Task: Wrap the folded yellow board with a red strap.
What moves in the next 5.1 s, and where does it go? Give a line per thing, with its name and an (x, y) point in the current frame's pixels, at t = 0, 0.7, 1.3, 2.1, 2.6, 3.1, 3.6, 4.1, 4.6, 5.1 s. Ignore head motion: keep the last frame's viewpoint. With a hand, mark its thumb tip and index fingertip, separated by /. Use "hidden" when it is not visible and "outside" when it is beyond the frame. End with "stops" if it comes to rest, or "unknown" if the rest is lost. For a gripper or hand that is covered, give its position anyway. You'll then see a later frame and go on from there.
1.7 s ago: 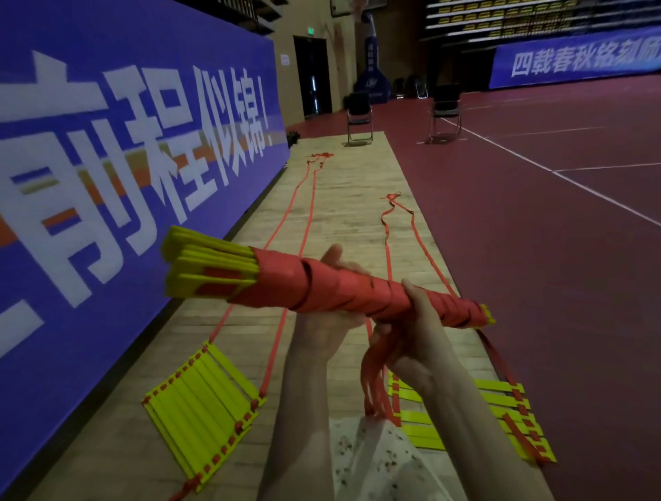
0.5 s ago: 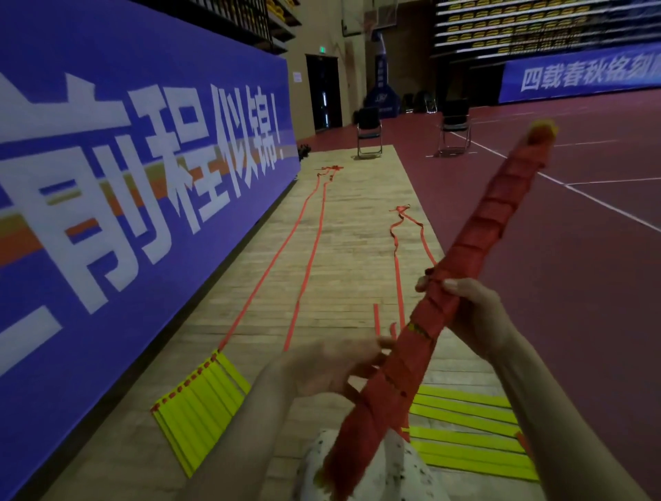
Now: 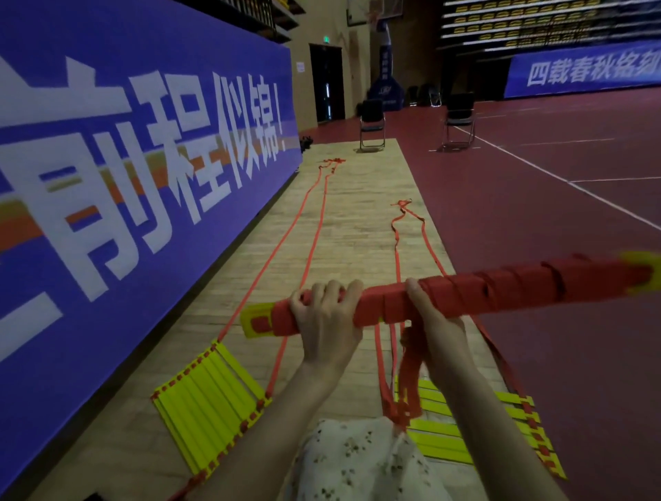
folded yellow slat bundle with red strap: (444, 295) (431, 296) (430, 289) (436, 265) (451, 263) (443, 280) (459, 268) (494, 269) (505, 263) (470, 284)
left hand: (352, 317)/(355, 288) (356, 328)/(365, 293) (369, 307)/(380, 271) (381, 298)/(376, 275) (384, 326)/(379, 314) (368, 320)/(375, 281) (372, 315)/(365, 284) (381, 313)/(374, 299) (389, 347)/(384, 324) (350, 318)/(360, 283)
right hand: (403, 286)/(406, 303) (402, 281)/(403, 300) (396, 278)/(399, 292) (402, 263)/(402, 285) (421, 256)/(415, 281) (415, 274)/(420, 292) (420, 264)/(422, 285) (436, 263)/(434, 286) (430, 282)/(432, 294) (429, 276)/(435, 295)

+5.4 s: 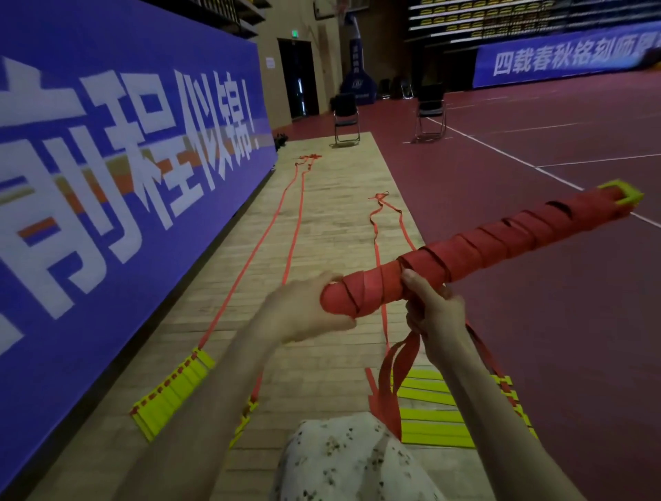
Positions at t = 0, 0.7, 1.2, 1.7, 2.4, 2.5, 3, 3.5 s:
folded yellow slat bundle with red strap: (454, 258) (482, 280) (483, 280) (453, 275) (432, 264) (430, 278) (440, 250) (468, 287)
left hand: (354, 326)/(347, 284) (376, 334)/(357, 308) (382, 345)/(370, 318) (341, 319)/(346, 289) (324, 315)/(328, 279) (315, 299)/(329, 269) (354, 336)/(340, 308) (343, 323)/(318, 273)
right hand: (402, 273)/(422, 296) (408, 273)/(407, 303) (421, 274)/(419, 307) (402, 274)/(414, 301) (395, 262)/(400, 290) (385, 267)/(392, 291) (389, 275)/(401, 302) (383, 292)/(396, 301)

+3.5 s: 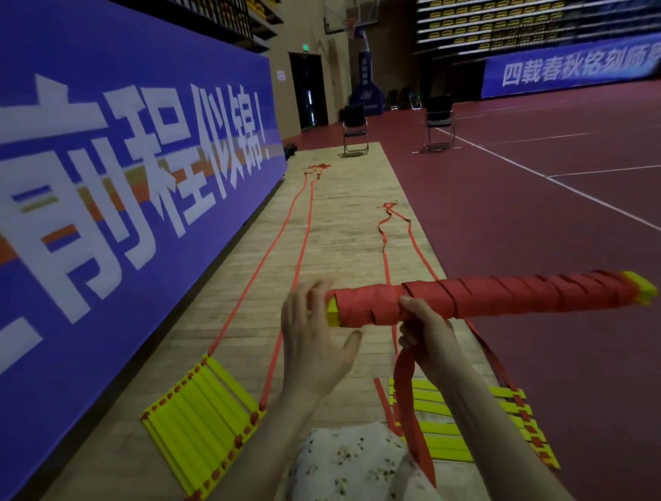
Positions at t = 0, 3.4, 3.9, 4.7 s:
folded yellow slat bundle with red strap: (480, 296) (416, 249) (382, 244) (459, 252)
left hand: (355, 331)/(331, 281) (355, 308)/(388, 330) (354, 321)/(350, 297) (363, 332)/(359, 312)
right hand: (395, 300)/(408, 309) (402, 255)/(401, 278) (395, 295)/(381, 303) (393, 280)/(399, 296)

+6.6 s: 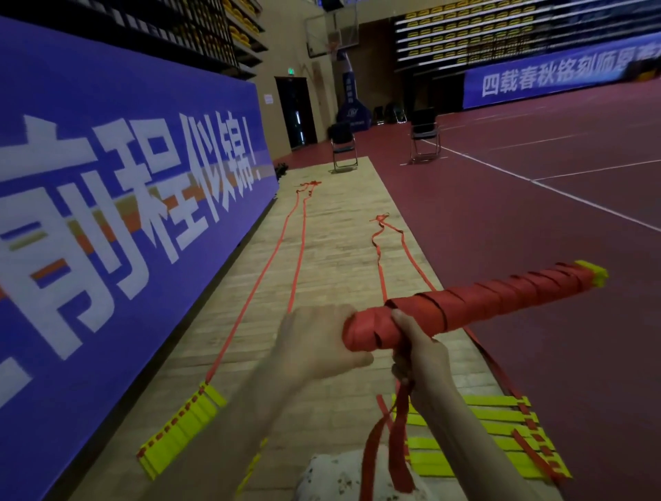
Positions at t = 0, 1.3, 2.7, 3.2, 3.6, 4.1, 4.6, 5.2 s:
folded yellow slat bundle with red strap: (460, 306) (429, 259) (416, 267) (408, 224) (407, 219) (408, 213) (421, 235) (423, 225)
left hand: (367, 353)/(355, 311) (324, 337)/(317, 297) (326, 333)/(314, 303) (342, 313)/(310, 287) (350, 315)/(315, 293) (347, 318)/(318, 277) (337, 311)/(311, 264) (347, 312)/(317, 260)
right hand: (391, 311)/(403, 338) (378, 316)/(366, 326) (368, 315)/(361, 334) (366, 325)/(352, 292) (365, 323)/(351, 308) (376, 323)/(373, 323) (372, 305)/(355, 309) (359, 284)/(363, 305)

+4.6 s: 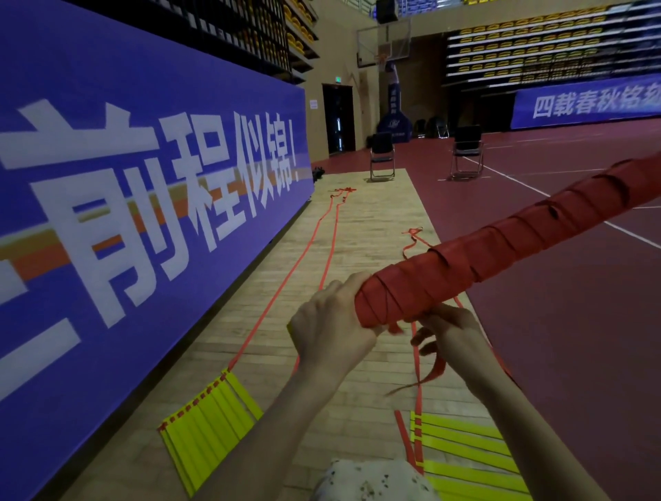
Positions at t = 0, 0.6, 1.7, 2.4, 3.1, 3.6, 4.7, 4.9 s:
folded yellow slat bundle with red strap: (485, 252) (490, 242) (487, 254) (489, 293) (483, 310) (517, 319) (324, 297) (260, 303)
left hand: (390, 317)/(369, 267) (402, 319)/(377, 264) (378, 347)/(368, 318) (391, 359)/(383, 321) (403, 372)/(393, 343) (383, 336)/(394, 328) (262, 368)/(247, 348) (198, 373)/(186, 351)
right hand: (422, 316)/(406, 318) (412, 293)/(418, 315) (386, 310)/(398, 320) (405, 316)/(408, 337) (424, 316)/(438, 352) (443, 317)/(457, 348) (271, 329)/(273, 328) (208, 340)/(211, 336)

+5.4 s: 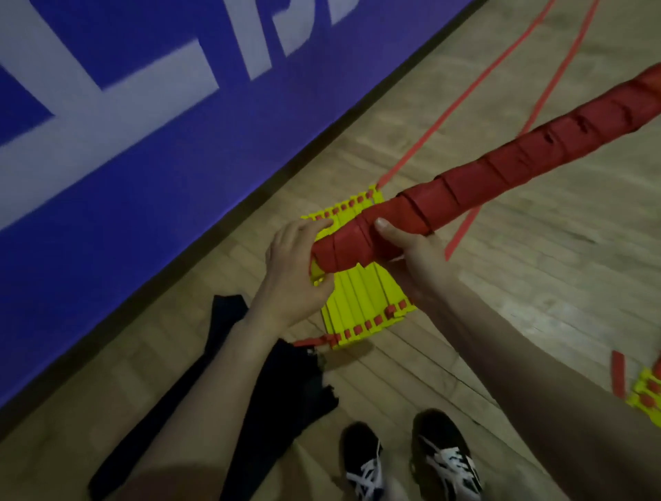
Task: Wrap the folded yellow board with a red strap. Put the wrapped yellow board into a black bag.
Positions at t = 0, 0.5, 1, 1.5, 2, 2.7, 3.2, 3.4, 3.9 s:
folded yellow slat bundle with red strap: (480, 181) (403, 270) (396, 291) (382, 288) (377, 292) (375, 282) (349, 255) (344, 247) (309, 171)
black fabric bag with frayed opening: (274, 413) (274, 413) (275, 401) (283, 391) (288, 384) (305, 360) (303, 346) (297, 336) (308, 275)
left hand: (330, 275)/(327, 224) (308, 382)/(309, 378) (310, 380)/(311, 383) (302, 379)/(305, 378) (299, 358)/(301, 360) (338, 366)/(320, 326) (335, 341)/(312, 316) (334, 337)/(313, 305) (320, 241)/(288, 210)
right hand: (372, 229)/(377, 217) (362, 294)/(369, 286) (361, 323)/(369, 311) (347, 319)/(354, 306) (337, 331)/(345, 317) (329, 344)/(334, 341) (338, 303)/(332, 295) (335, 255)/(339, 247) (296, 220)/(305, 204)

